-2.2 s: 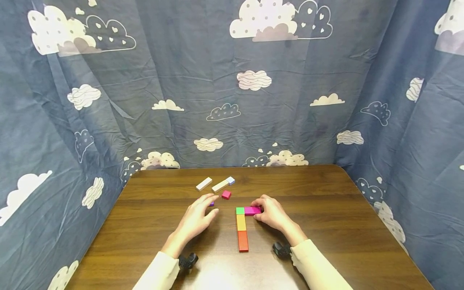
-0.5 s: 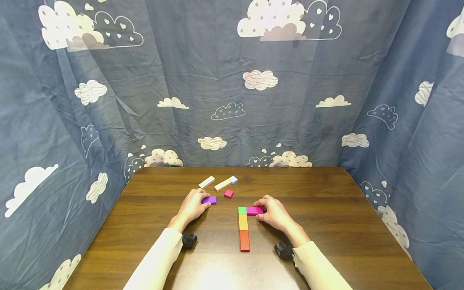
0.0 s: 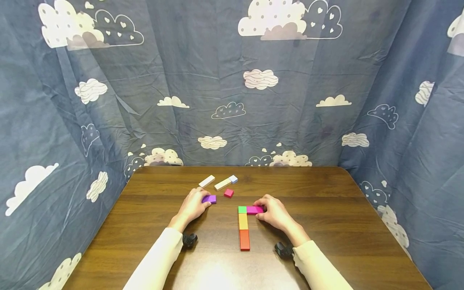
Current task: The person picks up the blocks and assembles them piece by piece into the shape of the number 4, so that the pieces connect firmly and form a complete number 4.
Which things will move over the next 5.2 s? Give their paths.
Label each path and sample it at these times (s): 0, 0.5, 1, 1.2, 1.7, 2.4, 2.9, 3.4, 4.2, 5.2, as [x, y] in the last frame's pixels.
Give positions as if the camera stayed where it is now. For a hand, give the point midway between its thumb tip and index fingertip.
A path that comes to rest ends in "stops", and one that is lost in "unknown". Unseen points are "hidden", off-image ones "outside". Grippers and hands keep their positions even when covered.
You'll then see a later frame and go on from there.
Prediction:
purple rectangular block: [209, 199] [213, 200] [222, 205] [223, 206] [227, 210] [231, 210] stops
left hand: [218, 199] [222, 200] [230, 204] [232, 206] [236, 208] [239, 209] [240, 210] [240, 210] [239, 209] [240, 217]
right hand: [261, 210] [261, 210] [261, 210] [261, 210] [262, 210] [261, 210] [261, 210] [261, 210] [261, 209] [239, 178]

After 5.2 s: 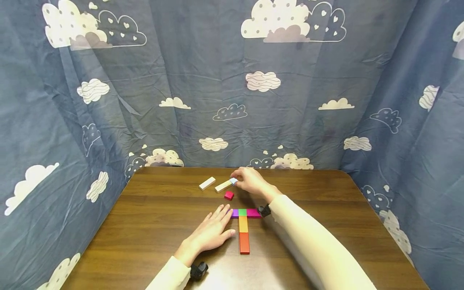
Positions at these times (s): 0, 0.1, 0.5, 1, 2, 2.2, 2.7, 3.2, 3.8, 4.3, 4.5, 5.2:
long cream wooden block: [223, 185] [223, 185] [223, 185] [222, 186] [222, 186] [222, 186] [231, 185] [240, 191] [244, 196] [243, 199] stops
left hand: [240, 219] [239, 219] [237, 220] [237, 221] [237, 221] [237, 221] [237, 222] [240, 222] [244, 223] [252, 230] [253, 231] unknown
right hand: [240, 180] [238, 179] [234, 181] [234, 183] [233, 184] [233, 182] [240, 180] [249, 182] [251, 188] [249, 192] stops

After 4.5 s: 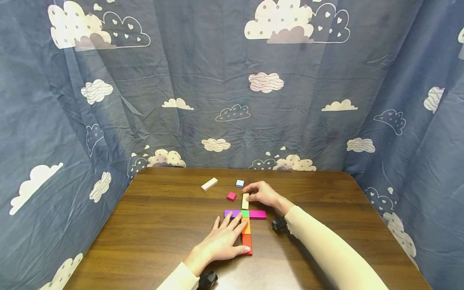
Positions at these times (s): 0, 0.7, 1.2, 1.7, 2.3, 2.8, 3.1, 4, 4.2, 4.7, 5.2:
right hand: [251, 195] [250, 196] [249, 197] [249, 198] [254, 192] [263, 199] [266, 203] [266, 210] stops

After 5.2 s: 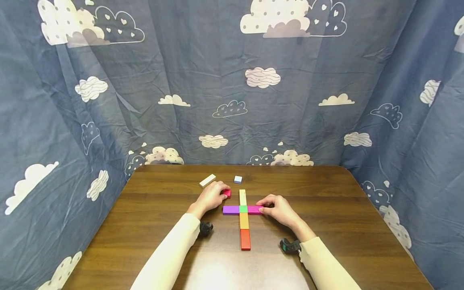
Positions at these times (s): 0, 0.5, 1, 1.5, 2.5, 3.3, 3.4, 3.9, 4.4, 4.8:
small pink-red square block: [227, 193] [219, 194] [216, 204] [216, 207] stops
left hand: [235, 192] [228, 193] [225, 202] [225, 206] [228, 208] [229, 206] [228, 203] [217, 186] [211, 181] [211, 180]

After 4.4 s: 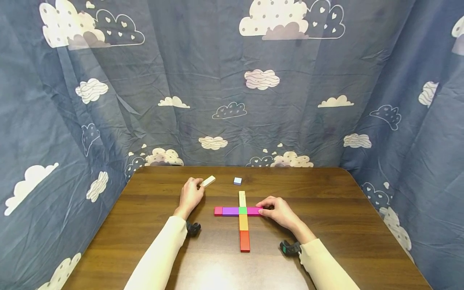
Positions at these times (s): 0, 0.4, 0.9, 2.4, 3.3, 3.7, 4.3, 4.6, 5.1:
long white block: [207, 181] [208, 181] [208, 181] [211, 186] [212, 188] [215, 192] [218, 198] stops
left hand: [210, 182] [211, 181] [211, 182] [214, 185] [215, 189] [217, 194] [219, 199] stops

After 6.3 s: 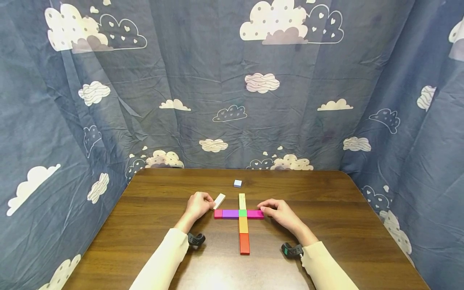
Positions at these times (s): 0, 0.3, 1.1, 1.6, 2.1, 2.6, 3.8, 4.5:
right hand: [266, 206] [266, 206] [267, 205] [261, 190] [256, 183] [252, 179] [245, 183] [246, 184]

